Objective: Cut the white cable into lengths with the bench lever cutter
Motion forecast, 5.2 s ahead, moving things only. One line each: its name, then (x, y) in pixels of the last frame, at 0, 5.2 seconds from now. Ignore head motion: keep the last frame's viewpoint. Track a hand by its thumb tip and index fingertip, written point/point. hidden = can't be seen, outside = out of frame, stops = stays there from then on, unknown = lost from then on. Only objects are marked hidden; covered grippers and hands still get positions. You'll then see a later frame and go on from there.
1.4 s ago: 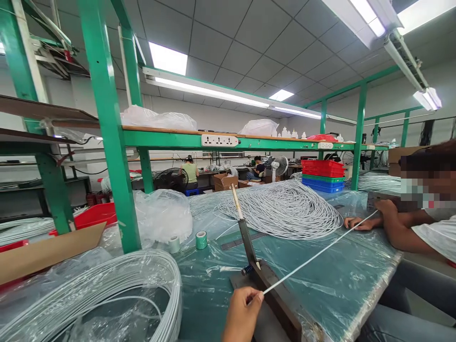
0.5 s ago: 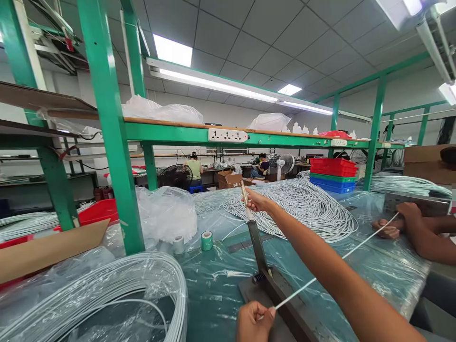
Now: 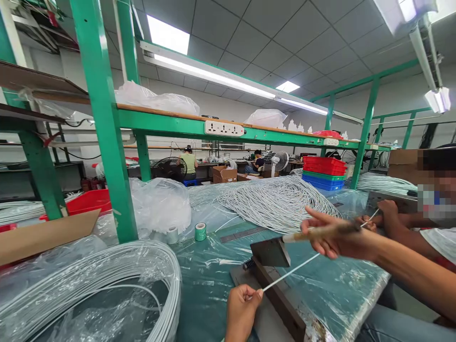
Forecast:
white cable: (285, 276) (298, 270)
bench cutter lever with wooden handle: (292, 239) (246, 223)

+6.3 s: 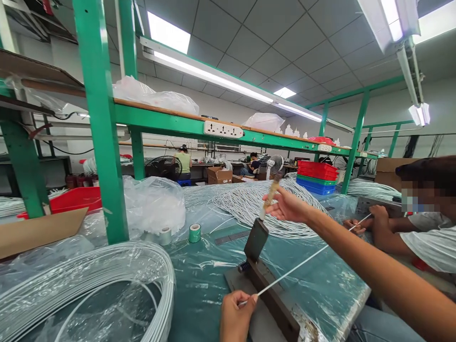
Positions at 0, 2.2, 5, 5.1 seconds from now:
white cable: (285, 276) hidden (267, 281) (266, 287)
bench cutter lever with wooden handle: (261, 220) (240, 216) (242, 224) (242, 224)
right hand: (274, 186)/(263, 201) (240, 172)/(232, 184) (206, 306)/(206, 340) (194, 316)/outside

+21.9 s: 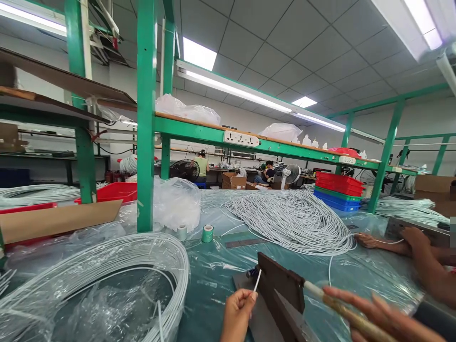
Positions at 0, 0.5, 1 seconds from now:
white cable: (257, 281) (261, 287) (239, 262)
left hand: (259, 290)/(257, 302) (262, 299)/(263, 310) (242, 274)/(241, 271)

